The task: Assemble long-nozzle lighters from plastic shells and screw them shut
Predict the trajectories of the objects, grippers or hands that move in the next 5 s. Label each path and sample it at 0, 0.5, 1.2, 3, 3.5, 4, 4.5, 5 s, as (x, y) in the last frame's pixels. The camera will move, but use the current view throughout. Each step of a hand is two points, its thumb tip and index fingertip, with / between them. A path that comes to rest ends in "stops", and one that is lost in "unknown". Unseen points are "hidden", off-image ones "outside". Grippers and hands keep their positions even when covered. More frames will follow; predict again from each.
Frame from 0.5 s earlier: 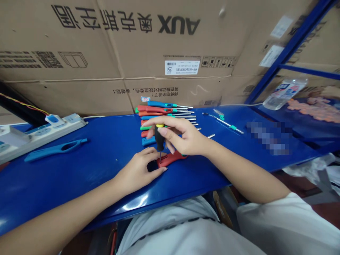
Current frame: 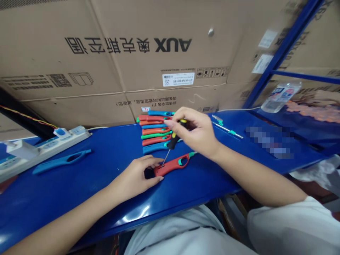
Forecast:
black and yellow screwdriver: (174, 140) (216, 109) (201, 125) (197, 126) stops
red long-nozzle lighter: (173, 165) (173, 164) (158, 124) stops
blue plastic lighter shell half: (62, 161) (62, 161) (62, 161) (67, 159) (163, 166) (167, 159) (169, 153) (175, 171)
blue plastic lighter shell half: (62, 164) (62, 164) (62, 164) (67, 161) (163, 168) (167, 162) (166, 158) (165, 157)
left hand: (162, 175)/(166, 163) (162, 172)/(168, 162) (148, 129)/(151, 126) (77, 151)/(80, 151) (159, 172)/(167, 163) (159, 169)/(164, 154) (159, 166)/(162, 148) (160, 166)/(163, 151)
right hand: (167, 123)/(174, 130) (208, 109)/(211, 113) (200, 128)/(195, 125) (193, 123)/(189, 118) (174, 170)/(169, 164) (183, 162)/(184, 160) (183, 143)/(185, 146) (183, 164)/(193, 163)

